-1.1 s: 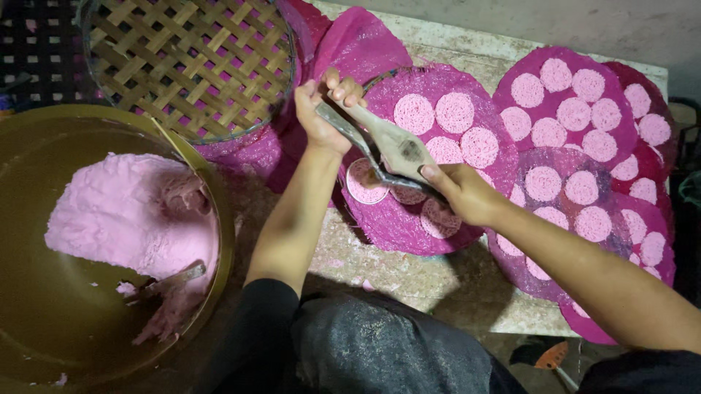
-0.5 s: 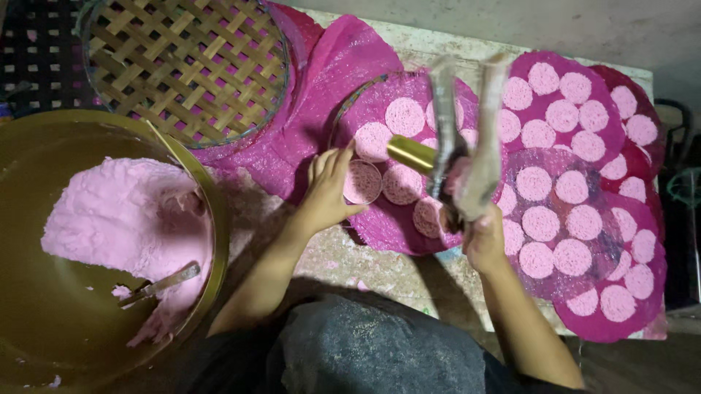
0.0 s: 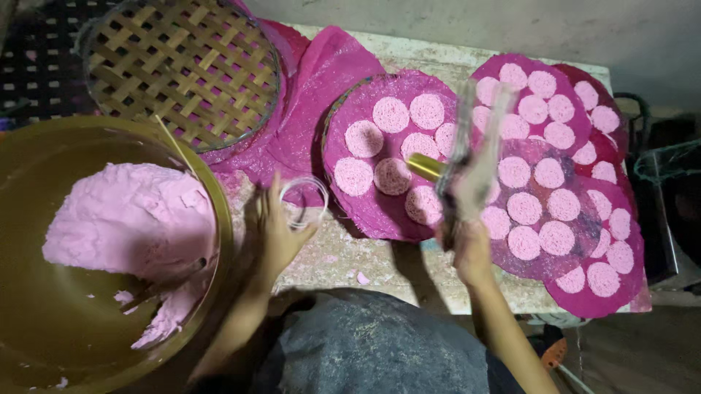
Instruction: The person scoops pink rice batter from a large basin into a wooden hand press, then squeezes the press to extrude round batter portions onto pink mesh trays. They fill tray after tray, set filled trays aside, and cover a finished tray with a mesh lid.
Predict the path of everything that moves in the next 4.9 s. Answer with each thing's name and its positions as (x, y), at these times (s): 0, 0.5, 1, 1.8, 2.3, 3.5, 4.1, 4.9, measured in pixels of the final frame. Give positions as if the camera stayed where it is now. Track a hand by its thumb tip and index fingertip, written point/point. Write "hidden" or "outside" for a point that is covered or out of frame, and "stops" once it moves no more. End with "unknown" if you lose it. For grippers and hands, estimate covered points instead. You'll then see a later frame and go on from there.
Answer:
wooden hand press with brass cylinder: (462, 170) (226, 119) (242, 124) stops
small white ring mold: (303, 201) (259, 276) hidden hidden hidden (269, 265) stops
pink mesh sheet with batter rounds: (396, 155) (396, 155) (394, 163) (394, 167) (412, 170) (544, 255) (534, 248) (534, 248)
empty round pink mesh sheet: hidden hidden hidden hidden hidden (422, 170) (423, 163) (409, 162)
left hand: (321, 222)/(275, 172) (277, 293)/(239, 248) (294, 237)/(295, 213) (349, 143)/(337, 134) (364, 134)/(371, 125) (374, 193)/(342, 171) (364, 176)/(352, 172) (349, 191)/(320, 160)
right hand: (473, 212)/(445, 209) (221, 163)/(250, 134) (458, 149)/(476, 137) (498, 153)/(506, 151) (509, 134)/(513, 133) (501, 211)/(501, 197) (478, 174)/(487, 171) (463, 191)/(471, 180)

